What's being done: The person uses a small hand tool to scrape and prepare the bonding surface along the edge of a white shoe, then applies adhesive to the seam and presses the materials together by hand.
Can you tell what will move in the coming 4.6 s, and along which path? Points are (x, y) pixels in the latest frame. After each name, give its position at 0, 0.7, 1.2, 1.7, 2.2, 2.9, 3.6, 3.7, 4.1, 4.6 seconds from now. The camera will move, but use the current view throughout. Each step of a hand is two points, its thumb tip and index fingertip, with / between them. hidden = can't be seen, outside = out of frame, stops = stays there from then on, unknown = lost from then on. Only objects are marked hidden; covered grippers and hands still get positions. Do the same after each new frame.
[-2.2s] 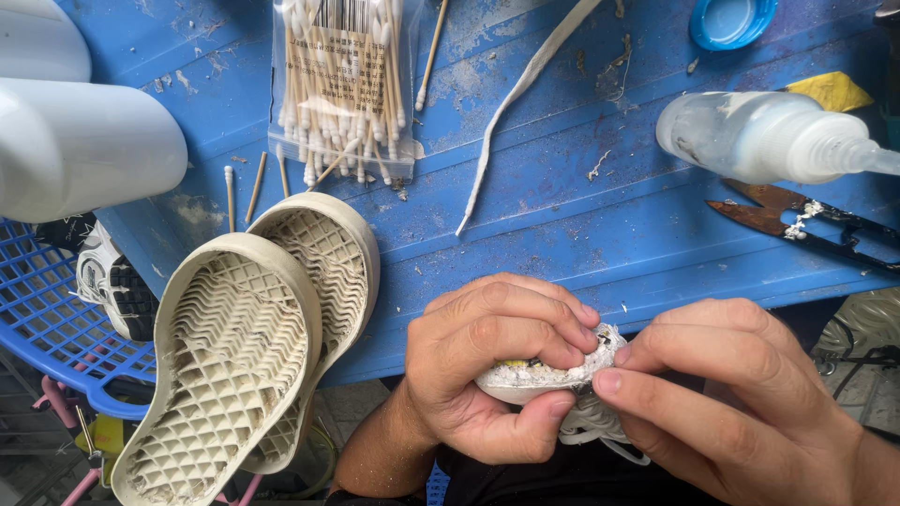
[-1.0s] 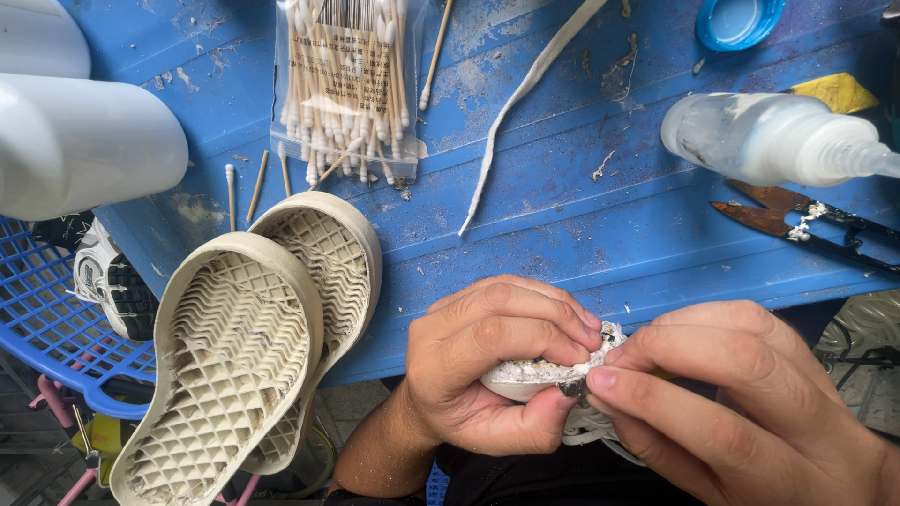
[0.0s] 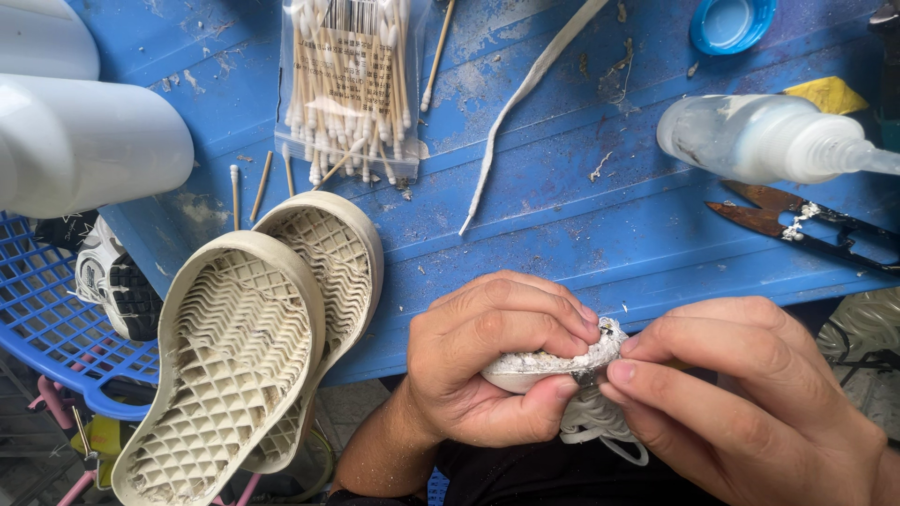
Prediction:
white lace-up shoe: (579, 391) (576, 398) (580, 399) (573, 402) (574, 403) (573, 402) (572, 402) (572, 402) (570, 406) (571, 412)
small blade with yellow-taped handle: (599, 377) (588, 376) (592, 373) (580, 366) (601, 381) (592, 377) (586, 377) (583, 378) (575, 375) (576, 364)
left hand: (579, 378)/(570, 341) (579, 381)/(574, 342) (575, 375)/(576, 339) (554, 387)/(572, 335) (562, 383)/(559, 339) (568, 380)/(557, 341) (570, 380)/(559, 337) (570, 380)/(559, 337) (573, 381)/(562, 335) (592, 387)/(571, 339)
right hand: (602, 392)/(625, 362) (595, 386)/(610, 362) (592, 383)/(604, 357) (584, 363)/(592, 351) (600, 384)/(626, 365) (603, 388)/(608, 376) (602, 390)/(597, 376) (598, 389)/(598, 374) (584, 396)/(578, 380) (574, 393)/(574, 366)

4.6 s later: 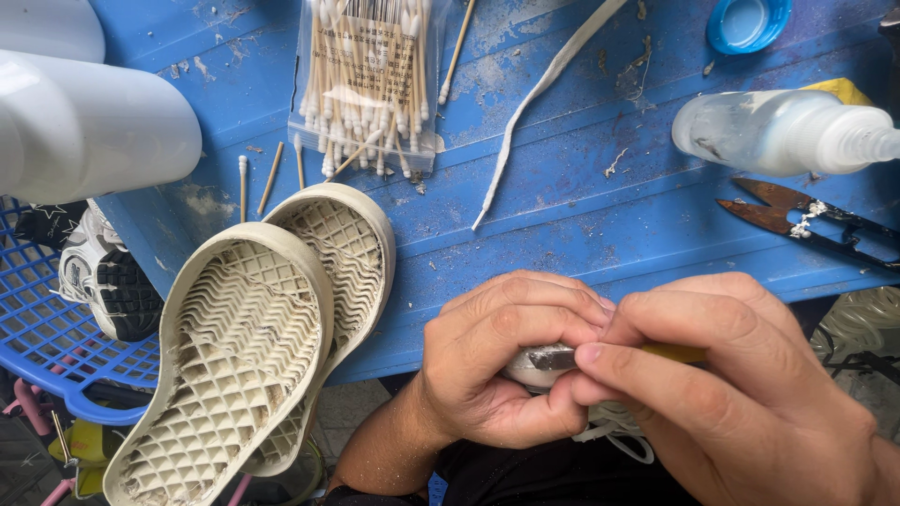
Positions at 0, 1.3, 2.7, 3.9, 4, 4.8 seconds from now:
white lace-up shoe: (588, 401) (591, 392) (596, 389) (599, 386) (598, 386) (600, 429)
small blade with yellow-taped handle: (591, 356) (660, 346) (672, 363) hidden hidden hidden
left hand: (607, 377)/(589, 329) (589, 362)/(585, 317) (594, 365)/(584, 322) (585, 360)/(576, 321) (574, 365)/(567, 327) (575, 415)/(577, 358)
right hand: (586, 386)/(592, 355) (609, 369)/(590, 345) (638, 356)/(608, 331) (622, 337)/(638, 311) (647, 338)/(659, 301) (628, 403)/(650, 326)

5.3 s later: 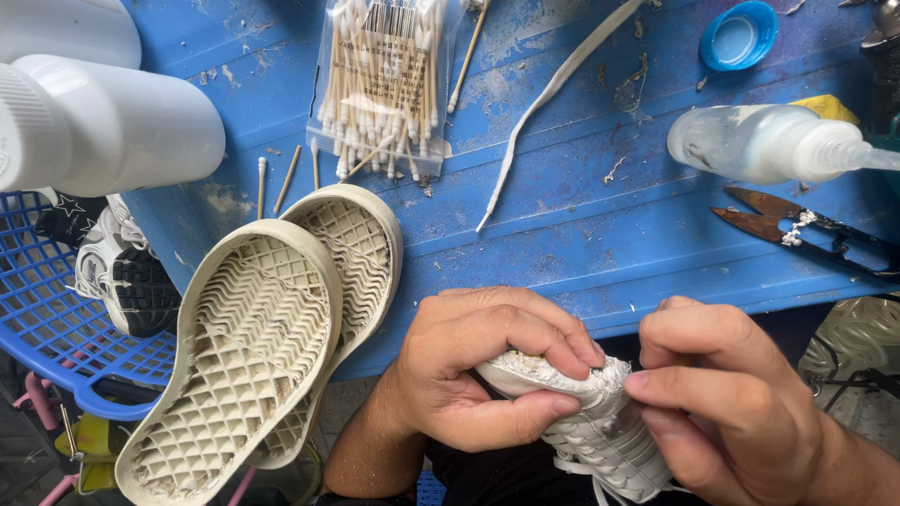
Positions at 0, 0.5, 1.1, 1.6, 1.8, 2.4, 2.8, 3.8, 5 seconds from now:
small blade with yellow-taped handle: hidden (594, 397) (588, 388) (613, 380) (609, 384) (611, 395) (612, 390) (612, 375) (602, 381)
left hand: (570, 407)/(566, 370) (565, 403)/(565, 371) (557, 390)/(565, 353) (573, 389)/(562, 353) (565, 386)/(567, 351) (561, 389)/(571, 357) (557, 388)/(571, 356) (568, 389)/(570, 361) (562, 381)/(567, 357)
right hand: (645, 399)/(648, 379) (618, 394)/(613, 371) (615, 401)/(606, 358) (623, 398)/(633, 363) (620, 418)/(629, 379) (646, 421)/(626, 390) (637, 412)/(620, 386) (638, 414)/(611, 383) (629, 409)/(623, 367)

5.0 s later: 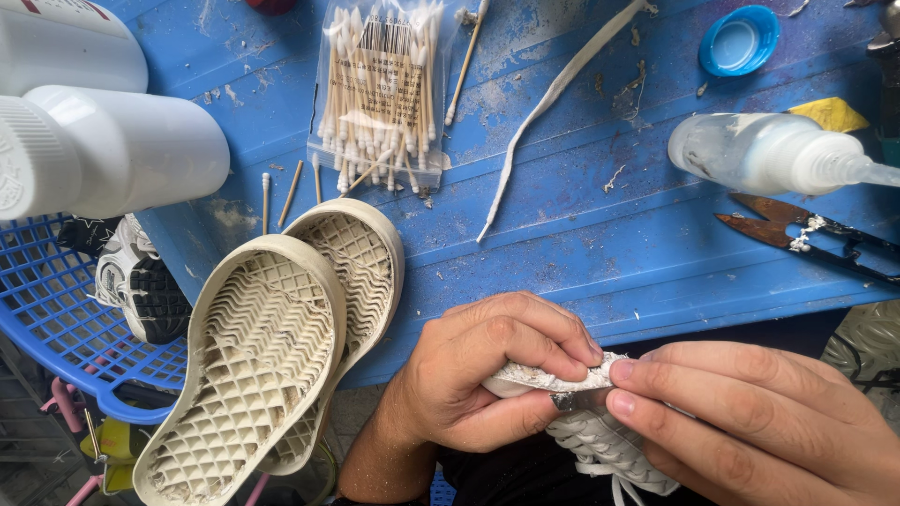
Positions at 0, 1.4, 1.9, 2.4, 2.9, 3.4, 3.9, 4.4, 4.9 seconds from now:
small blade with yellow-taped handle: (602, 399) (578, 396) (595, 405) (581, 401) (572, 395) (618, 374) (606, 400) stops
left hand: (561, 398)/(565, 374) (567, 397)/(561, 372) (557, 402)/(562, 381) (556, 396)/(562, 373) (581, 406)/(559, 366) (585, 412)/(565, 371) (576, 403)/(571, 373) (563, 395)/(567, 368) (561, 397)/(569, 368)
right hand: (631, 428)/(622, 386) (614, 442)/(595, 392) (626, 432)/(613, 390) (606, 433)/(593, 383) (597, 391)/(595, 369) (652, 383)/(647, 348) (621, 424)/(640, 388) (615, 432)/(626, 397) (633, 437)/(613, 397)

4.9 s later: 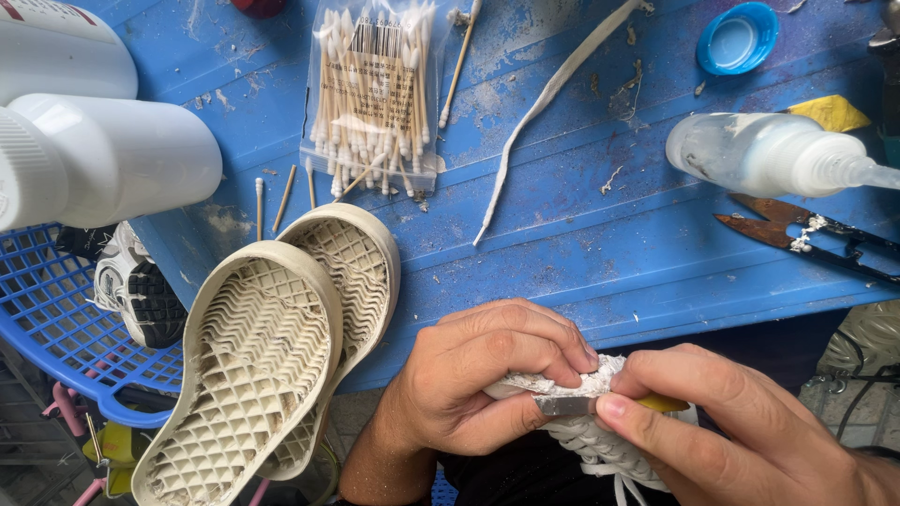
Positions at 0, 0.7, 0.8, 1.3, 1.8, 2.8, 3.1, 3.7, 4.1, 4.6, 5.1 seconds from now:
white lace-up shoe: (591, 427) (590, 429) (589, 430) (590, 430) (592, 427) (588, 428) (598, 420) (610, 422) (607, 421) (607, 419) (597, 425)
small blade with yellow-taped handle: (602, 405) (596, 397) (594, 398) (582, 400) (592, 396) (568, 390) (616, 355) (709, 395) (672, 391) (624, 386) (574, 382)
left hand: (558, 402)/(565, 372) (557, 388)/(566, 372) (560, 392)/(568, 371) (551, 387)/(571, 366) (564, 386)/(573, 361) (562, 386)/(565, 356) (573, 405)/(566, 347) (576, 421)/(569, 373) (587, 415)/(569, 374) (585, 413)/(571, 367) (583, 405)/(570, 362)
right hand: (631, 438)/(610, 399) (603, 419)/(598, 397) (609, 422)/(599, 399) (610, 428)/(599, 387) (614, 418)/(612, 397) (606, 412)/(582, 373) (624, 380)/(612, 339) (655, 394)/(638, 358) (640, 396)/(633, 360) (626, 395)/(597, 347) (592, 410)/(575, 359)

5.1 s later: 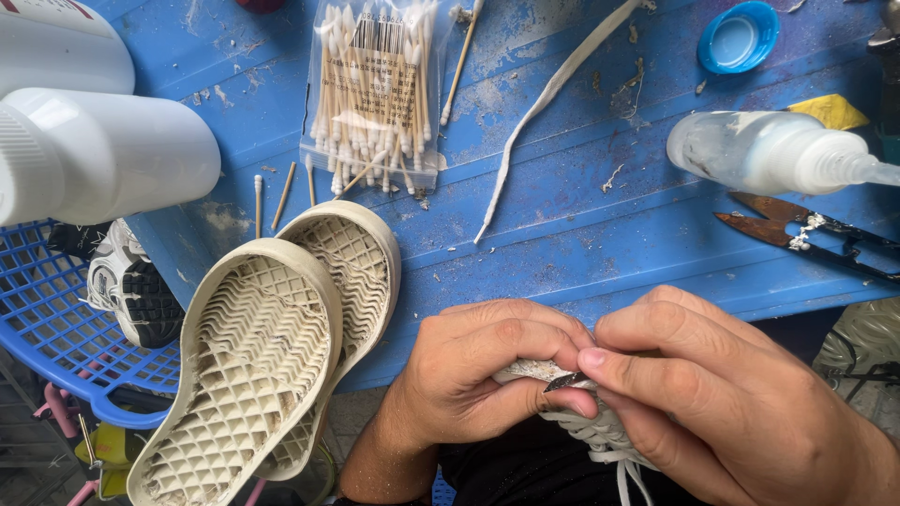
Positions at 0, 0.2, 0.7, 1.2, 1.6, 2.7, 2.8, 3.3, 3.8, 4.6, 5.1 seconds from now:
white lace-up shoe: (602, 422) (601, 421) (598, 424) (598, 421) (622, 421) (647, 481) (642, 484) (619, 488) (636, 487) (639, 480) (634, 476)
small blade with yellow-taped handle: (579, 378) (581, 378) (576, 383) (593, 380) (634, 336) (682, 426) (701, 437) (615, 442) (634, 272) (641, 259) (642, 272)
left hand: (588, 402)/(575, 359) (586, 399)/(577, 358) (580, 388)/(577, 364) (576, 391)/(576, 359) (570, 430)/(559, 390) (601, 497)/(587, 416) (602, 502)/(562, 414) (587, 491)/(513, 434) (591, 490)/(573, 414) (589, 484)/(571, 420) (586, 475)/(578, 419)
right hand: (597, 407)/(581, 356) (603, 407)/(588, 356) (582, 413)/(580, 367) (609, 385)/(602, 364) (648, 357)/(643, 314) (679, 431)/(683, 395) (651, 444)/(657, 399) (613, 450)/(600, 425) (644, 311)/(642, 261) (745, 301)/(775, 270) (679, 298)/(681, 271)

